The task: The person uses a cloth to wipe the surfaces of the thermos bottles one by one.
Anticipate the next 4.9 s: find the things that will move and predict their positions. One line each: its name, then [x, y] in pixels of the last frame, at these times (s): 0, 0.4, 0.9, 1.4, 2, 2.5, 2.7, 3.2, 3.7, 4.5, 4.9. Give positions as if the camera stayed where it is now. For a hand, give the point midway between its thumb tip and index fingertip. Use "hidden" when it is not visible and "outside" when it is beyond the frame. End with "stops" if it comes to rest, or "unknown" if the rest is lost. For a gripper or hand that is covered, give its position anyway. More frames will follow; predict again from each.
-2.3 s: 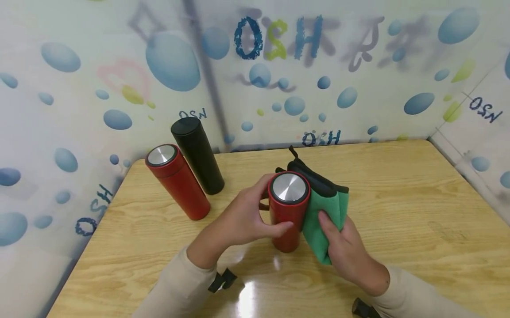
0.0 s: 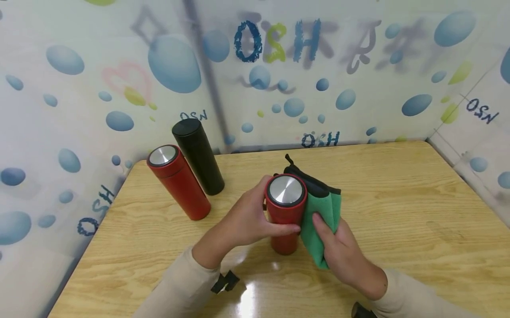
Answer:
red thermos bottle with silver top: [285, 216] [282, 210] [286, 213] [289, 215] [287, 215] [286, 212] [287, 213] [286, 214] [284, 216] [267, 200] [253, 207]
left hand: [289, 204] [284, 197] [285, 201] [290, 207] [288, 204] [286, 201] [286, 203] [288, 202] [291, 203] [281, 193] [282, 195]
right hand: [303, 208] [304, 209] [310, 211] [317, 213] [310, 211] [306, 210] [309, 212] [303, 210] [297, 212] [314, 213] [305, 205]

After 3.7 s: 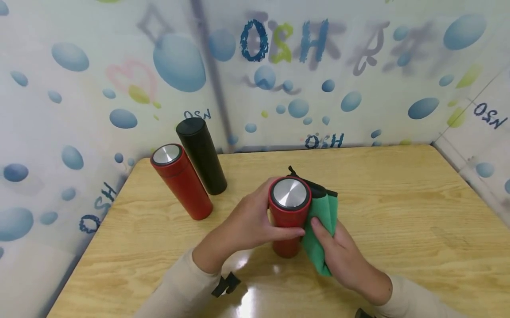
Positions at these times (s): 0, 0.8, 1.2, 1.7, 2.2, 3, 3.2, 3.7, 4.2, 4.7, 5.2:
red thermos bottle with silver top: [288, 218] [271, 202] [257, 208] [257, 220] [257, 224] [276, 221] [277, 213] [254, 210] [256, 211] [248, 196] [237, 177]
green cloth with black trim: [320, 218] [326, 213] [323, 215] [317, 214] [319, 216] [325, 214] [322, 209] [302, 226] [307, 226] [299, 225] [300, 231]
left hand: [296, 206] [286, 195] [286, 197] [288, 208] [287, 212] [293, 212] [287, 201] [246, 191] [250, 196] [240, 181] [233, 154]
right hand: [302, 215] [319, 216] [310, 208] [306, 210] [305, 210] [313, 211] [316, 203] [303, 203] [304, 204] [303, 203] [303, 211]

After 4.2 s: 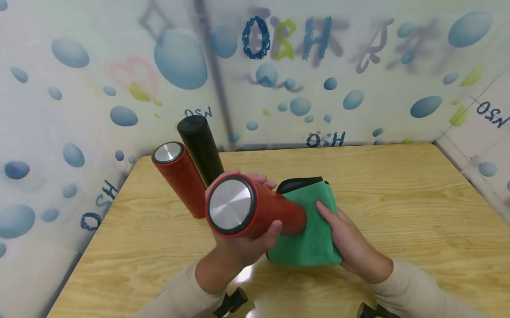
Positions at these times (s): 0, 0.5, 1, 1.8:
red thermos bottle with silver top: [259, 210] [251, 195] [238, 176] [232, 171]
green cloth with black trim: [308, 225] [301, 223] [302, 230] [307, 236]
left hand: [253, 195] [243, 180] [234, 152] [226, 146]
right hand: [306, 203] [305, 202] [305, 210] [317, 226]

